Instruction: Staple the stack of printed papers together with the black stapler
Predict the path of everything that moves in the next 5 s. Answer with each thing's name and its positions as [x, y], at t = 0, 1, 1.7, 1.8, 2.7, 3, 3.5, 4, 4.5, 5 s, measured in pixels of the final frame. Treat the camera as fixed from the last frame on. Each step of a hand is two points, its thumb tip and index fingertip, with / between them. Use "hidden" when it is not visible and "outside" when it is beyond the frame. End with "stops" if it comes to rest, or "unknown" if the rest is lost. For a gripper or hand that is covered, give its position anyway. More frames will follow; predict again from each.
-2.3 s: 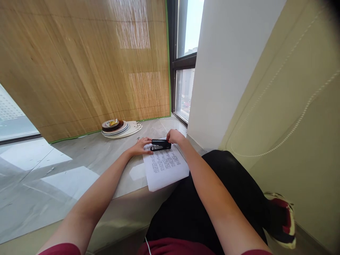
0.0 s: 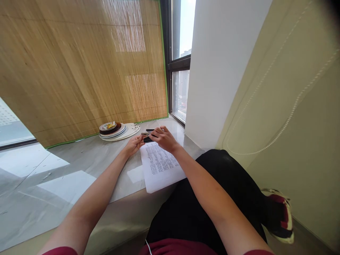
black stapler: [153, 135] [158, 148] stops
small strip of staples: hidden [142, 135] [146, 138] [145, 139] [141, 142] [140, 142] hidden hidden hidden hidden
left hand: [144, 137]/[146, 136] [141, 136]/[142, 136] [145, 143]/[144, 144] [146, 144]/[145, 145] [136, 144]/[139, 143] [139, 141]/[141, 141] [144, 144]/[149, 144] [144, 140]/[145, 140] [146, 139]/[143, 137] [146, 137]/[143, 135]
right hand: [155, 136]/[149, 138] [159, 150]/[155, 144] [147, 144]/[144, 143] [147, 144]/[145, 144] [176, 136]/[173, 135] [172, 135]/[169, 133] [166, 136]/[161, 136] [154, 155]/[154, 149] stops

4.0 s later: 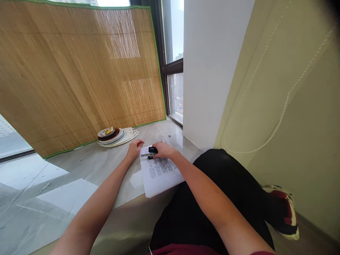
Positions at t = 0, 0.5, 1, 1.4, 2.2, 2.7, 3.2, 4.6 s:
left hand: [143, 144]/[144, 144] [144, 142]/[142, 141] [145, 141]/[142, 139] [146, 142]/[140, 139] [150, 149]/[148, 144] [153, 152]/[152, 148] [152, 151]/[152, 150] [142, 140]/[141, 139]
right hand: [154, 158]/[154, 152] [155, 156]/[153, 151] [155, 156]/[153, 151] [155, 156]/[153, 151] [161, 150]/[159, 146] [161, 151]/[159, 147] [162, 150]/[160, 146] [153, 156]/[153, 152]

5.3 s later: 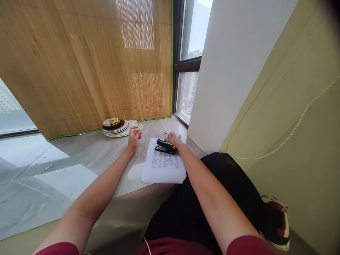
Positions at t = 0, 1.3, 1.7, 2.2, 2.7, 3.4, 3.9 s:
black stapler: [166, 147] [166, 147] [166, 147] [178, 135] [177, 143] [172, 144] [171, 144]
stack of printed papers: [164, 161] [164, 161] [164, 161] [165, 163] [160, 169] [157, 173] [157, 173]
left hand: [140, 130]/[138, 129] [134, 130]/[133, 131] [150, 145]/[154, 145] [151, 147]/[153, 148] [156, 153]/[165, 148] [157, 156]/[169, 152] [158, 156]/[169, 153]
right hand: [164, 140]/[166, 137] [147, 144]/[143, 141] [161, 133]/[162, 136] [176, 138]/[173, 133] [179, 146]/[172, 141] [171, 146]/[168, 145] [171, 147]/[167, 146]

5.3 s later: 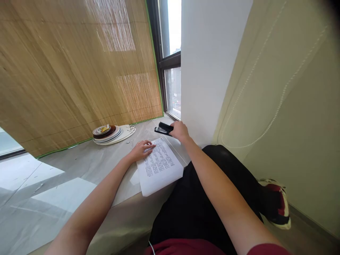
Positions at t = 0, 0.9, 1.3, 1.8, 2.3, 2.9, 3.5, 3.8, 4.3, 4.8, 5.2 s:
black stapler: [165, 130] [154, 149] [153, 149] [151, 148] [149, 138] [148, 140] [151, 149] [154, 150] stops
small strip of staples: hidden hidden hidden hidden hidden hidden [137, 138] [144, 139] hidden hidden hidden
left hand: [152, 151]/[156, 146] [146, 148]/[151, 145] [143, 143]/[144, 142] [138, 138]/[140, 136] [136, 135]/[143, 138] [138, 137]/[141, 139] [136, 133]/[139, 135] [141, 137]/[145, 140] [142, 142]/[146, 144] [133, 145]/[135, 142] [131, 146]/[135, 145]
right hand: [172, 134]/[170, 130] [163, 146]/[159, 144] [163, 147]/[159, 145] [157, 152]/[155, 148] [156, 137]/[152, 138] [151, 138]/[149, 140] [155, 152]/[155, 148] [147, 144]/[146, 140] [144, 142]/[143, 143] [168, 136]/[164, 137] [167, 135]/[162, 131]

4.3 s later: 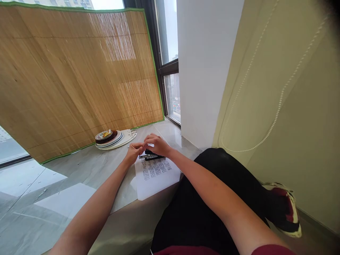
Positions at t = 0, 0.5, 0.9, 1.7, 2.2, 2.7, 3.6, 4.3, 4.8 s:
black stapler: [155, 154] [155, 154] [155, 154] [155, 151] [156, 147] [157, 148] [159, 140] [167, 145] [166, 146]
stack of printed papers: [156, 171] [156, 171] [156, 171] [156, 171] [156, 171] [156, 171] [156, 171] [150, 175] [150, 175]
left hand: [142, 146]/[146, 148] [134, 149]/[136, 146] [132, 150]/[136, 149] [145, 143]/[144, 141] [151, 150]/[151, 147] [152, 151]/[152, 150] [151, 146]/[150, 145] [157, 160]/[163, 154] [158, 163]/[165, 155]
right hand: [144, 146]/[144, 148] [169, 140]/[165, 140] [167, 139]/[162, 135] [153, 154]/[152, 150] [156, 150]/[156, 147] [158, 151]/[156, 148] [160, 144]/[159, 142] [168, 148]/[165, 146] [166, 149]/[163, 146]

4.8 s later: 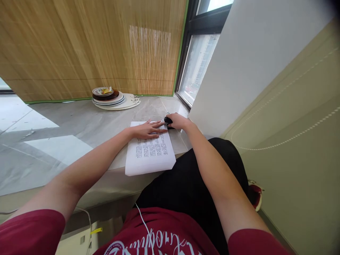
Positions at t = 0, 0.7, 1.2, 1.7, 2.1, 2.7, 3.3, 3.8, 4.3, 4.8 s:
black stapler: [169, 123] [168, 124] [167, 125] [171, 122] [172, 112] [161, 131] [166, 131] [166, 131] [166, 131] [158, 129]
left hand: [159, 137]/[167, 132] [159, 138]/[167, 132] [159, 138]/[166, 132] [159, 137]/[167, 130] [159, 134]/[165, 125] [143, 116]/[148, 115] [138, 112]/[142, 111] [129, 106]/[132, 105] [136, 111]/[140, 110] [147, 125]/[151, 126]
right hand: [169, 125]/[167, 122] [169, 126]/[166, 124] [169, 128]/[165, 122] [173, 125]/[169, 119] [173, 114]/[174, 111] [161, 136]/[159, 131] [163, 122]/[159, 118] [134, 120]/[132, 116] [149, 125]/[144, 123] [160, 136]/[161, 129]

